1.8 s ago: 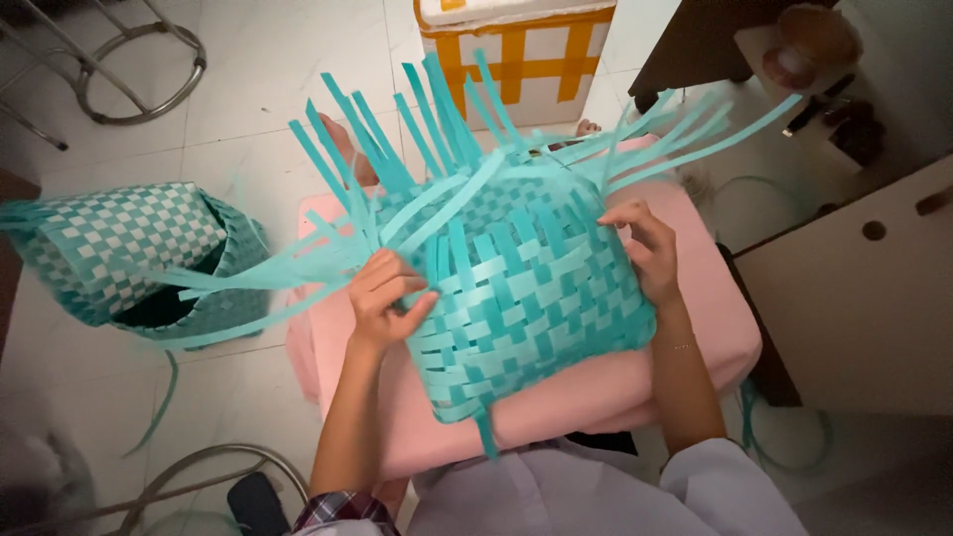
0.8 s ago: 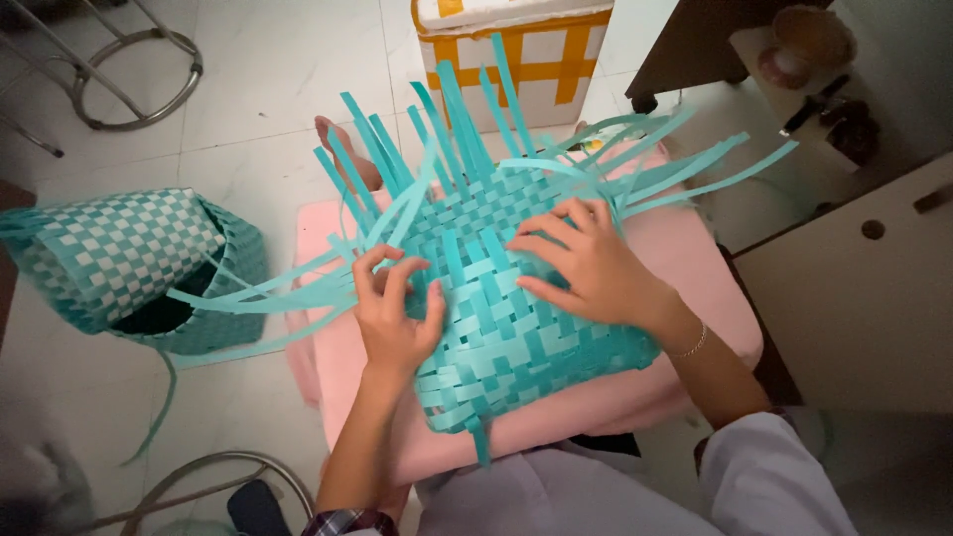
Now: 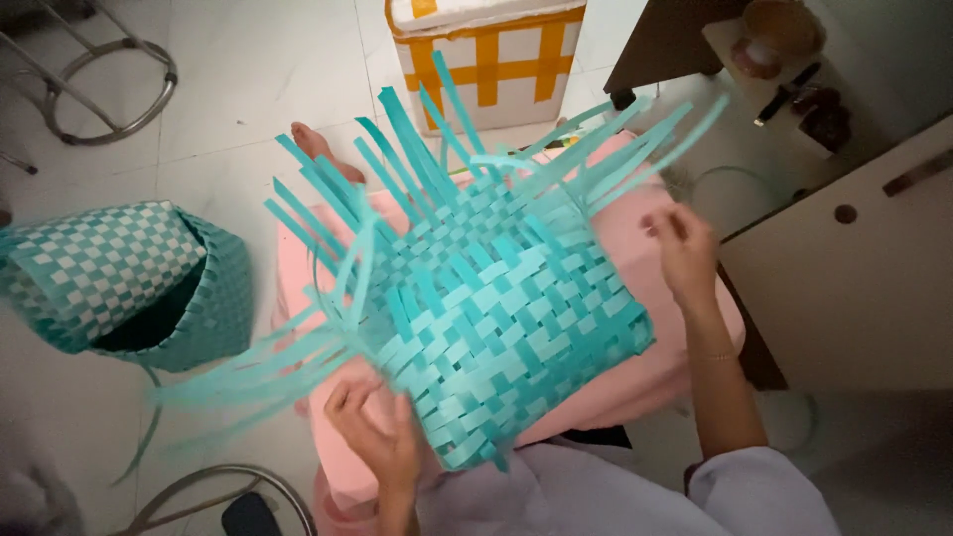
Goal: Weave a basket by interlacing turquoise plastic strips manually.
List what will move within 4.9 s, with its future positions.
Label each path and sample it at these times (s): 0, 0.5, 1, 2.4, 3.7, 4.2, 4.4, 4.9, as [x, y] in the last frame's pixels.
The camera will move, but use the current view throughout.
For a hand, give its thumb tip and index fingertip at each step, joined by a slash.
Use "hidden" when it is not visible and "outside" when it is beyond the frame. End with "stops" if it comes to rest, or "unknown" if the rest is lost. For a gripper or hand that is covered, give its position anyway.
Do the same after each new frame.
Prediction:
left hand: [392, 391]/[376, 384] [351, 341]/[317, 320] [348, 301]/[314, 278] [393, 231]/[399, 195] [454, 265]/[457, 245] [454, 270]/[459, 244] [456, 264]/[455, 218] [507, 246]/[509, 230]
right hand: [655, 216]/[636, 226] [579, 223]/[582, 234] [576, 242]/[567, 224] [553, 210]/[554, 198] [536, 214]/[524, 204] [538, 217]/[526, 205] [534, 224]/[512, 208] [525, 233]/[525, 235]

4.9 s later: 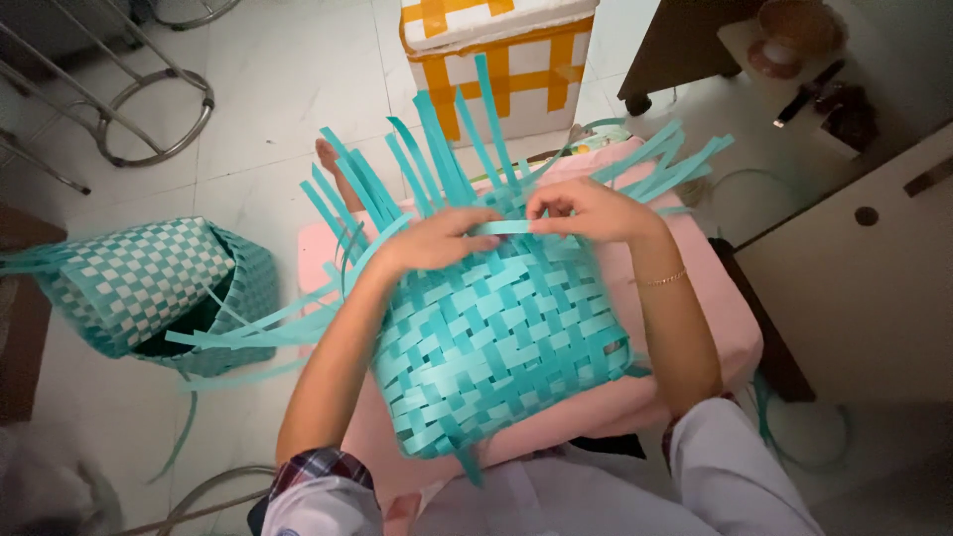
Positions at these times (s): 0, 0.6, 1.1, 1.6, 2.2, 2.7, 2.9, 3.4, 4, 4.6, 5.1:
left hand: [510, 244]/[514, 229] [538, 243]/[536, 203] [536, 235]/[521, 180] [536, 242]/[512, 204] [511, 231]/[520, 226] [508, 244]/[517, 213] [520, 256]/[516, 224] [517, 251]/[516, 231] [492, 251]/[498, 220] [510, 275]/[514, 258] [504, 290]/[509, 274]
right hand: [528, 231]/[529, 234] [541, 235]/[544, 225] [546, 221]/[551, 205] [548, 216]/[542, 206] [539, 235]/[544, 219] [550, 226]/[557, 219] [554, 230]/[560, 221] [547, 227]/[553, 220] [545, 238]/[547, 231] [559, 235]/[552, 231] [594, 240]/[572, 240]

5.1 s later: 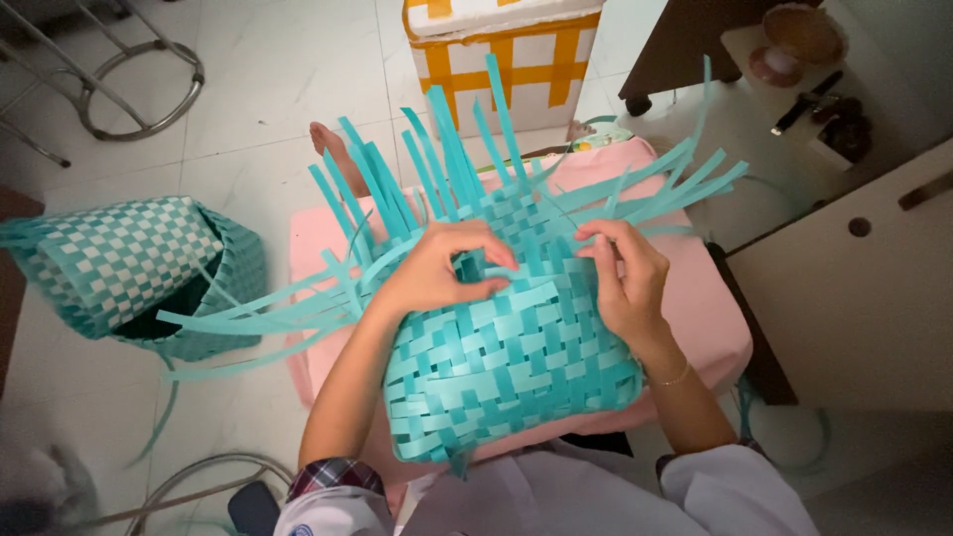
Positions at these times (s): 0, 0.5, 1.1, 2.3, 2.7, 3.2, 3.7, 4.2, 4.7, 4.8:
left hand: [510, 284]/[516, 268] [497, 281]/[507, 268] [440, 267]/[456, 208] [402, 303]/[412, 273] [406, 290]/[410, 269] [401, 299]/[409, 283] [403, 278]/[413, 287] [452, 275]/[452, 274] stops
right hand: [602, 238]/[580, 237] [553, 380]/[564, 265] [570, 285]/[569, 239] [416, 298]/[421, 295] [423, 300]/[422, 287] [433, 290]/[411, 280] [465, 276]/[449, 276] [472, 281]/[462, 261] [477, 282]/[461, 249] [480, 281]/[459, 246]

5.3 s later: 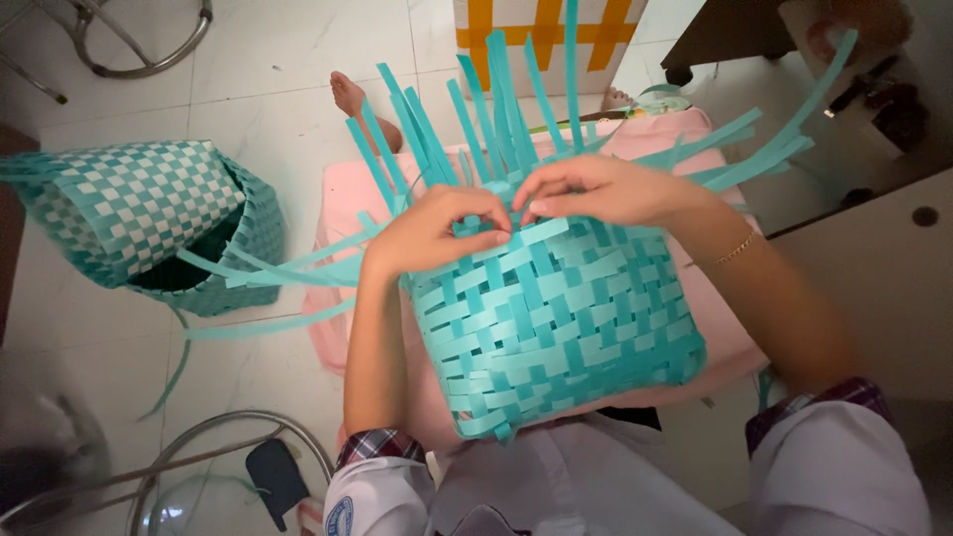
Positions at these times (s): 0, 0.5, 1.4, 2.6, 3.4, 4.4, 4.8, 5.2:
left hand: [512, 237]/[507, 242] [524, 224]/[522, 229] [516, 219]/[514, 232] [523, 219]/[525, 229] [512, 233]/[529, 206] [511, 247]/[524, 217] [507, 246]/[521, 218] [509, 246]/[518, 225]
right hand: [534, 210]/[514, 214] [557, 198]/[531, 215] [558, 229]/[547, 197] [559, 234]/[544, 197] [530, 239]/[527, 219] [533, 243]/[539, 238] [524, 257]/[583, 238] [528, 253]/[549, 246]

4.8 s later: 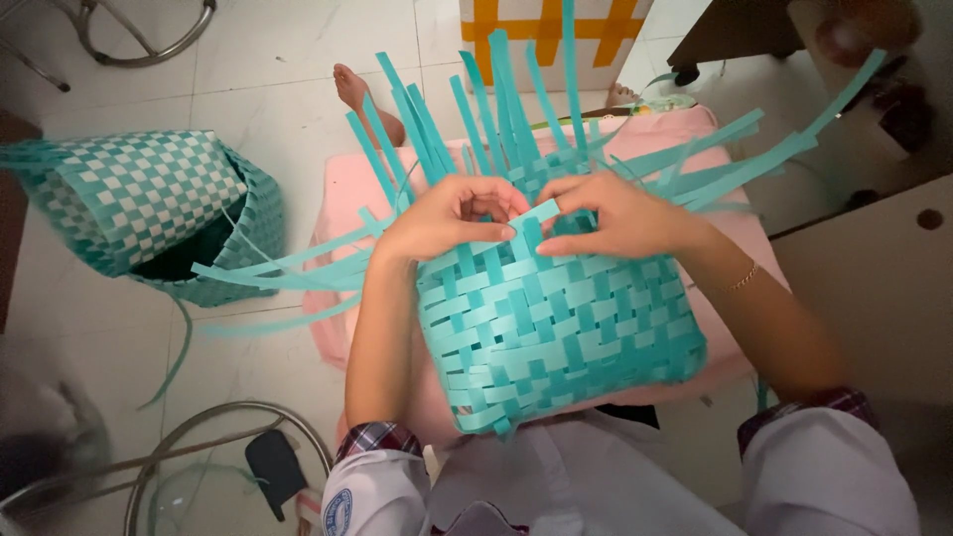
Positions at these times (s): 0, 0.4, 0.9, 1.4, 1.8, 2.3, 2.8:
left hand: [516, 239]/[530, 211] [518, 239]/[527, 218] [541, 230]/[540, 214] [535, 222]/[529, 241] [534, 226]/[522, 248] [532, 228]/[519, 253] [539, 238]/[528, 251]
right hand: [534, 251]/[594, 233] [538, 247]/[559, 240] [561, 234]/[542, 184] [576, 237]/[553, 167] [577, 237]/[555, 183] [577, 236]/[563, 180] [571, 242]/[550, 203]

